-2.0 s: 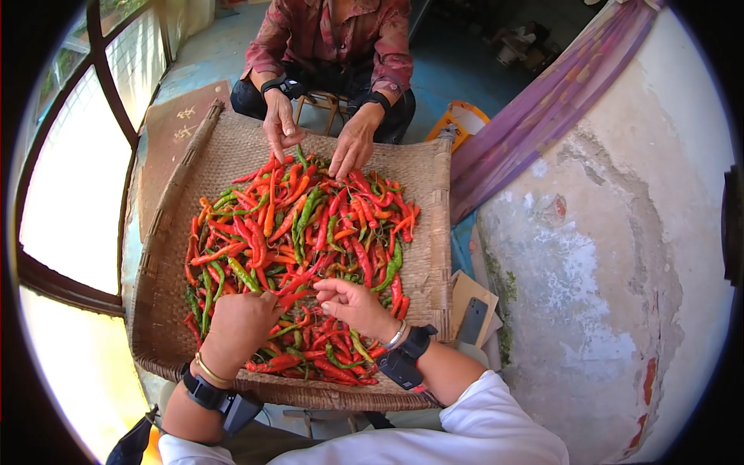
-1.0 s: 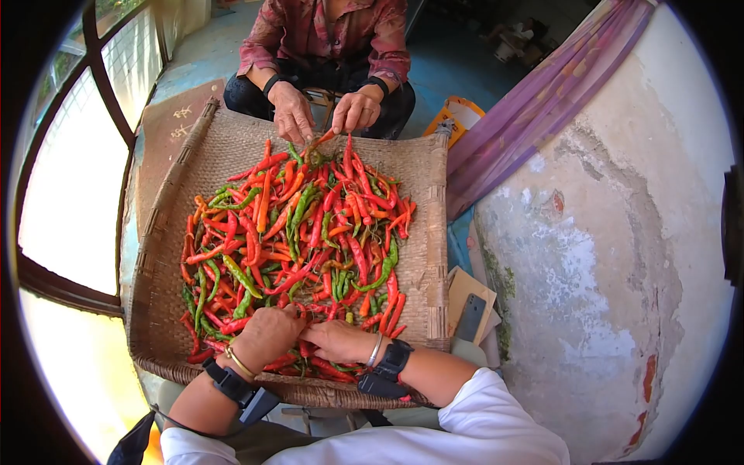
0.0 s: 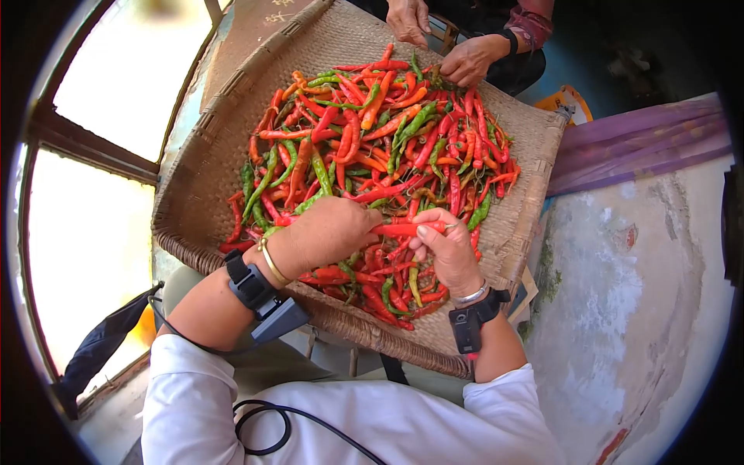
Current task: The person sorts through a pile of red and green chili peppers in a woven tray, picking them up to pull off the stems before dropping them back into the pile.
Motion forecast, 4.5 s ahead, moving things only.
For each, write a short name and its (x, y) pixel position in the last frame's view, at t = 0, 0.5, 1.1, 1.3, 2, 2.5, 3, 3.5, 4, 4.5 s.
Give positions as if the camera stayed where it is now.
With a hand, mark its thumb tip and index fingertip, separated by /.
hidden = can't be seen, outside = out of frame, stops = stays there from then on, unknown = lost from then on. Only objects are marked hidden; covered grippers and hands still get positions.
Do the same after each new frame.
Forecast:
straight red chili pepper: (407, 229) (506, 168) stops
long green chili pepper: hidden hidden hidden hidden hidden (381, 251) (396, 232) (417, 201) (499, 138) (499, 138)
left hand: (369, 241)/(367, 230) (355, 209)/(370, 198) (395, 252)/(406, 248) (397, 253)/(414, 225) (323, 207)/(324, 201) (377, 262)/(386, 247) (403, 270)/(413, 213) (364, 244)/(365, 225) (336, 229)/(333, 228) (355, 229)/(354, 221)
right hand: (420, 227)/(415, 220) (433, 210)/(421, 201) (404, 239)/(397, 211) (418, 233)/(409, 213) (452, 207)/(437, 196) (378, 271)/(371, 245) (403, 240)/(395, 225) (469, 203)/(457, 189) (447, 209)/(429, 200) (409, 230)/(396, 222)

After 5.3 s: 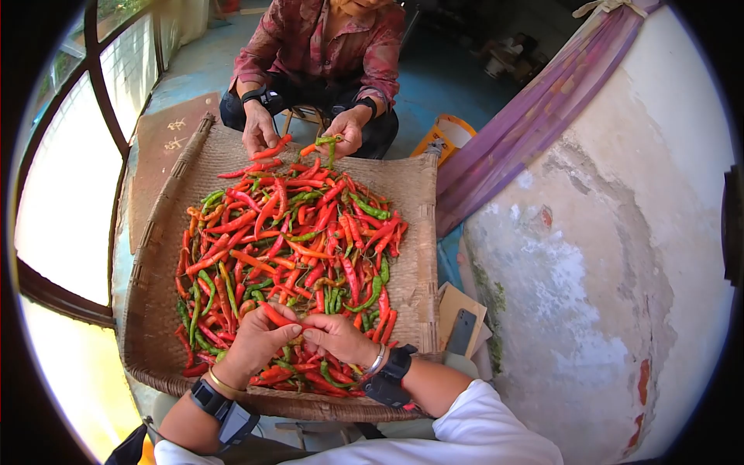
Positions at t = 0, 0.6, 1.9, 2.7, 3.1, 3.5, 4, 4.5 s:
curved red chili pepper: (280, 317) (295, 306) hidden hidden hidden hidden hidden hidden
slender red chili pepper: hidden hidden hidden (300, 333) (311, 330) (339, 283) hidden hidden
left hand: (298, 326)/(294, 319) (231, 276)/(239, 279) (299, 326)/(300, 303) (303, 349)/(297, 325) (313, 348)/(307, 333) (301, 346)/(291, 344) (290, 367)/(292, 355) (292, 364)/(287, 362)
right hand: (303, 331)/(296, 334) (322, 306)/(312, 302) (315, 319)/(311, 305) (306, 334)/(302, 328) (322, 319)/(312, 320) (365, 268)/(357, 266) (317, 325)/(310, 313) (311, 364)/(300, 348)

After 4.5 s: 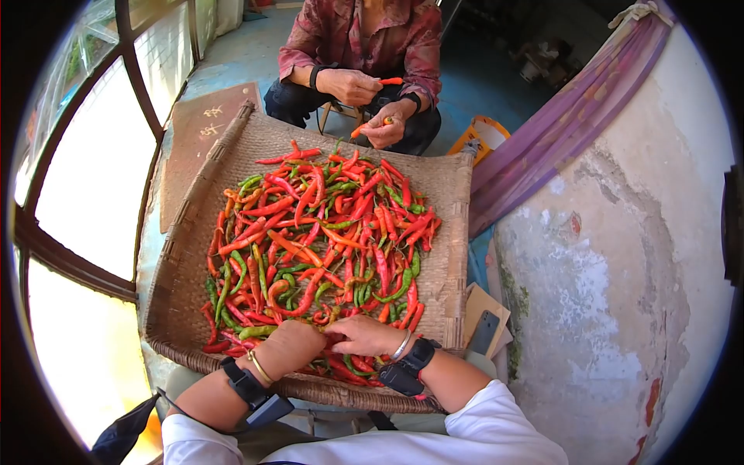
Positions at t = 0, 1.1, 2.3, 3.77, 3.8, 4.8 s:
left hand: (316, 348)/(311, 345) (298, 339)/(293, 327) (300, 280)/(307, 289) (317, 331)/(314, 322) (319, 332)/(317, 323) (276, 293)/(273, 279)
right hand: (335, 349)/(326, 333) (366, 281)/(355, 275) (325, 347)/(317, 331) (329, 331)/(323, 316) (328, 333)/(322, 317) (388, 261)/(371, 262)

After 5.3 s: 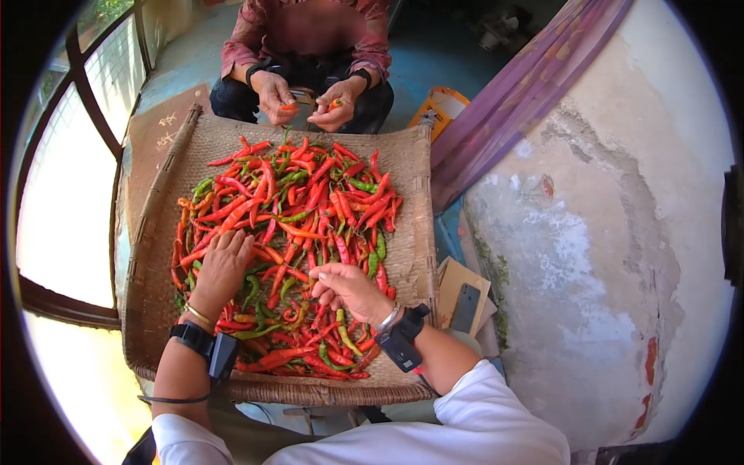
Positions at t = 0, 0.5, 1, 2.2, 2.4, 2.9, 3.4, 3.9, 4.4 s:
slim orange chili pepper: hidden hidden (296, 308) (358, 217) (358, 217) (358, 217) hidden hidden hidden
olive green chili pepper: hidden hidden hidden hidden hidden hidden hidden (296, 316) (325, 250)
left hand: (242, 259)/(249, 239) (252, 279)/(253, 274) (296, 316)/(291, 307) (303, 317)/(297, 301) (303, 322)/(299, 301) (287, 322)/(281, 312) (269, 328)/(268, 329) (286, 314)/(288, 311) (279, 305)/(278, 302)
right hand: (322, 273)/(312, 275) (315, 282)/(308, 277) (300, 313)/(291, 306) (293, 330)/(285, 314) (305, 298)/(296, 295) (377, 224)/(362, 220) (329, 331)/(323, 317) (305, 328)/(297, 308) (345, 249)/(334, 246)

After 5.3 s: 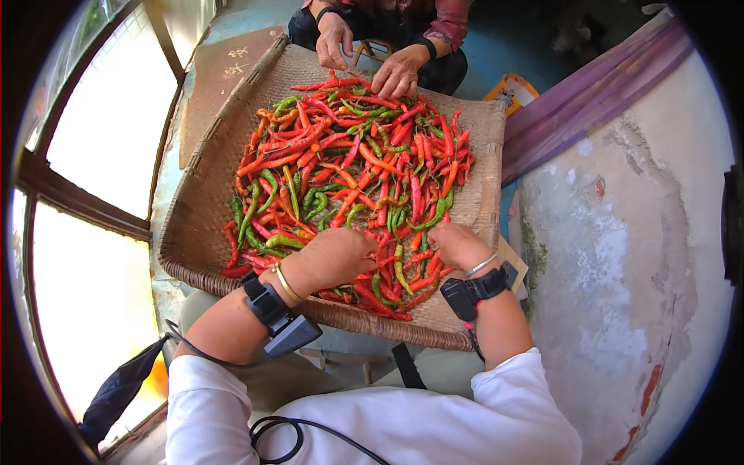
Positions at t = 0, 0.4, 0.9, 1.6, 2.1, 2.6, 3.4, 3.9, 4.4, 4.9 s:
orange chili pepper: hidden (398, 241) (378, 221) (393, 163) hidden hidden hidden hidden hidden hidden
left hand: (366, 264)/(369, 252) (383, 259)/(387, 242) (381, 216)/(387, 221) (389, 144)/(391, 152) (322, 145)/(313, 129) (326, 154)/(314, 107) (313, 149)/(316, 127) (354, 215)/(359, 201) (305, 183)/(300, 160) (290, 171)/(290, 167)
right hand: (441, 247)/(436, 243) (415, 230)/(407, 223) (384, 240)/(373, 223) (375, 251)/(369, 250) (375, 253)/(369, 249) (376, 253)/(369, 249) (382, 238)/(377, 236) (399, 220)/(393, 218) (398, 222)/(391, 220) (388, 230)/(383, 226)

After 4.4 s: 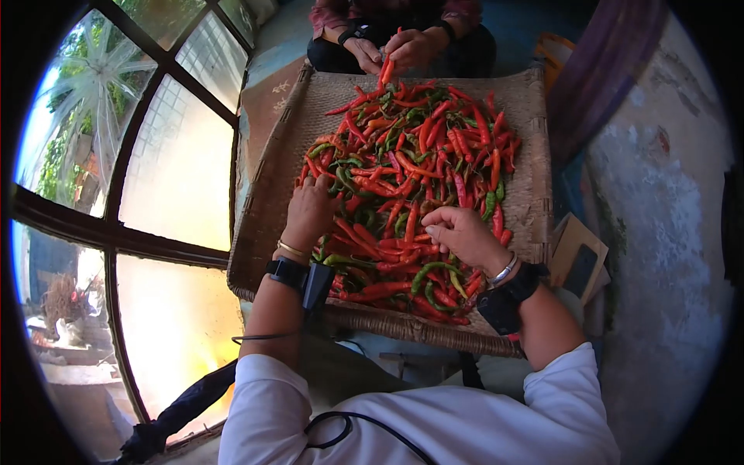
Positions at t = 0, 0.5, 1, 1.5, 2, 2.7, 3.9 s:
tapered red chili pepper: hidden (320, 171) (367, 182) (379, 194) hidden hidden hidden
long red chili pepper: hidden hidden hidden hidden (413, 226) (432, 213) hidden
left hand: (343, 204)/(336, 184) (331, 195)/(331, 191) (378, 223)/(382, 211) (397, 227)/(408, 212) (406, 232)/(406, 213) (381, 245)/(370, 244) (394, 226)/(397, 203)
right hand: (429, 229)/(424, 227) (421, 238)/(418, 234) (423, 235)/(418, 231) (416, 236)/(413, 229) (418, 233)/(413, 222) (462, 189)/(455, 190) (416, 246)/(403, 222)

